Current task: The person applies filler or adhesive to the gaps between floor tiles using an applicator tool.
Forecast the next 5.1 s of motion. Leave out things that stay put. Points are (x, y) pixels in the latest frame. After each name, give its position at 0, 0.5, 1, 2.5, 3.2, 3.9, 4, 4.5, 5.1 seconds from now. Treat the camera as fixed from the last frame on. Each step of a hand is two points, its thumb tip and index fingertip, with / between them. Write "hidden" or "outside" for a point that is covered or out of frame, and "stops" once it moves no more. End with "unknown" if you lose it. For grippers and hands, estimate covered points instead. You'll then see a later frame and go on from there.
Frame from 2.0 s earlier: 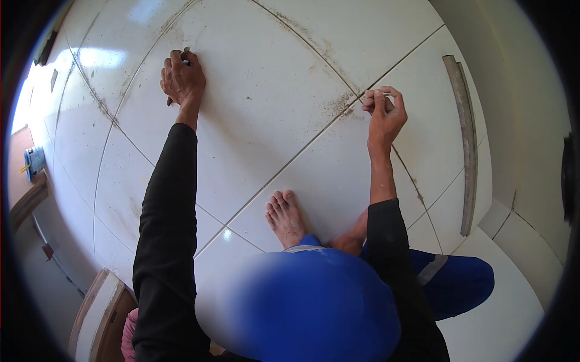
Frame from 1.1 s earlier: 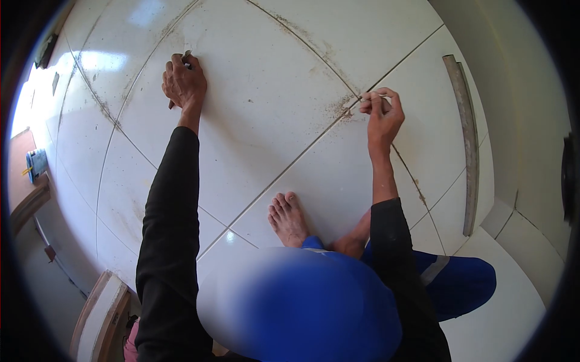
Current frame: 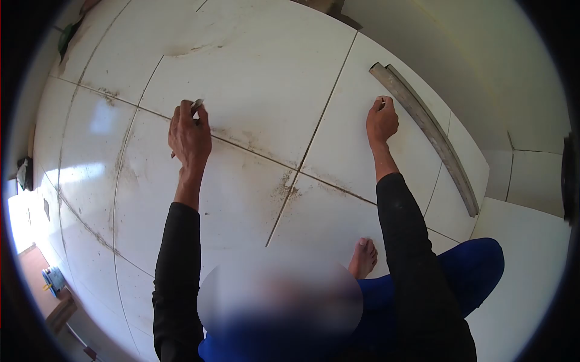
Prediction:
thin metal nail: (382, 101) hidden hidden hidden hidden hidden hidden (353, 112) (352, 86)
flat rusty scraper blade: (198, 104) (279, 30) (275, 31) (280, 28) (274, 32) (278, 26) (279, 26) (272, 38) (210, 37)
pen-shaped hand tool: (188, 121) (269, 39) (272, 34) (277, 26) (264, 36) (263, 40) (263, 40) (246, 44) (195, 49)
left hand: (200, 106)/(194, 110) (279, 32)/(274, 31) (278, 33)/(274, 31) (286, 30)/(277, 29) (276, 36)/(271, 31) (280, 29)/(270, 26) (280, 28)/(270, 26) (271, 40)/(263, 36) (211, 39)/(203, 40)
right hand: (378, 99)/(378, 101) (372, 87)/(376, 85) (371, 89)/(375, 85) (367, 96)/(370, 93) (367, 89)/(370, 89) (370, 88)/(372, 88) (370, 88)/(372, 88) (363, 111)/(361, 113) (353, 91)/(355, 89)

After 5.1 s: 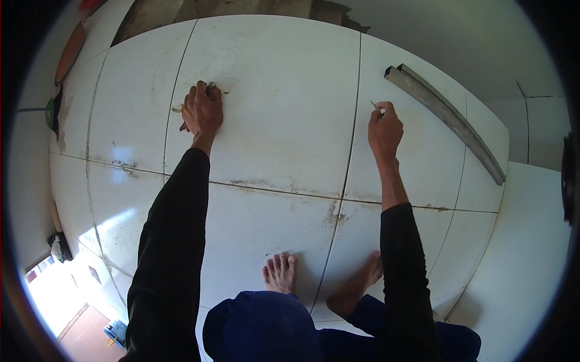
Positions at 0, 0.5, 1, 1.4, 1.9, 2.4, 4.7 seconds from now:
thin metal nail: (374, 105) (369, 119) (364, 133) (359, 144) (356, 83) (367, 61) hidden
right hand: (376, 110)/(378, 108) (365, 31)/(364, 30) (363, 83)/(364, 81) (364, 145)/(364, 143) (362, 91)/(362, 91) (373, 65)/(373, 65) unknown

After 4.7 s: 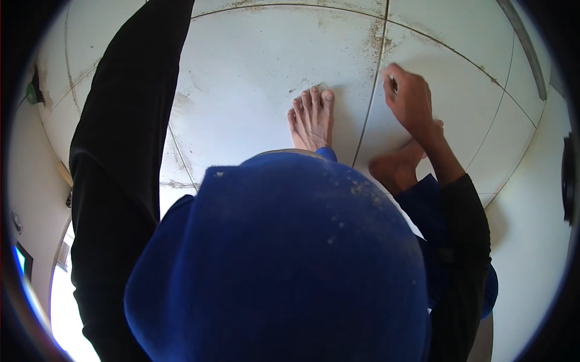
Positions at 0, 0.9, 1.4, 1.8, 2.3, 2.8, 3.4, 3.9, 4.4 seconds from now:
thin metal nail: hidden hidden hidden hidden (465, 56) (487, 72) (493, 113) (497, 119) (497, 119)
flat rusty scraper blade: hidden hidden outside outside outside outside outside (473, 78) (503, 95)
pen-shaped hand tool: hidden hidden outside outside outside outside outside (464, 83) outside

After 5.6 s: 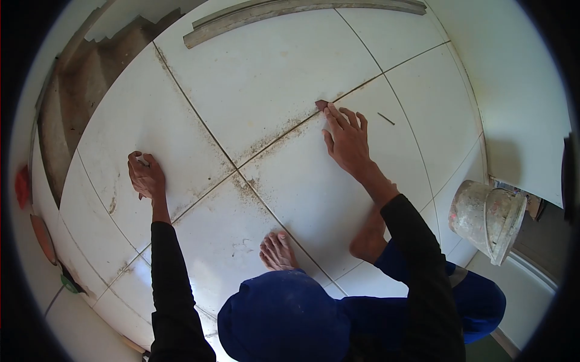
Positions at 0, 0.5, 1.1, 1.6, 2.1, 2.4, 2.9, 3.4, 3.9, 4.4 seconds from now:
flat rusty scraper blade: (323, 106) (373, 89) (364, 92) (363, 91) (367, 87) (358, 89) (366, 82) (351, 86) (327, 99) (353, 75)
right hand: (332, 123)/(333, 104) (377, 98)/(376, 81) (355, 108)/(364, 92) (350, 107)/(364, 92) (355, 101)/(368, 87) (349, 103)/(362, 89) (353, 98)/(364, 84) (338, 106)/(353, 86) (317, 124)/(332, 98) (336, 95)/(350, 77)

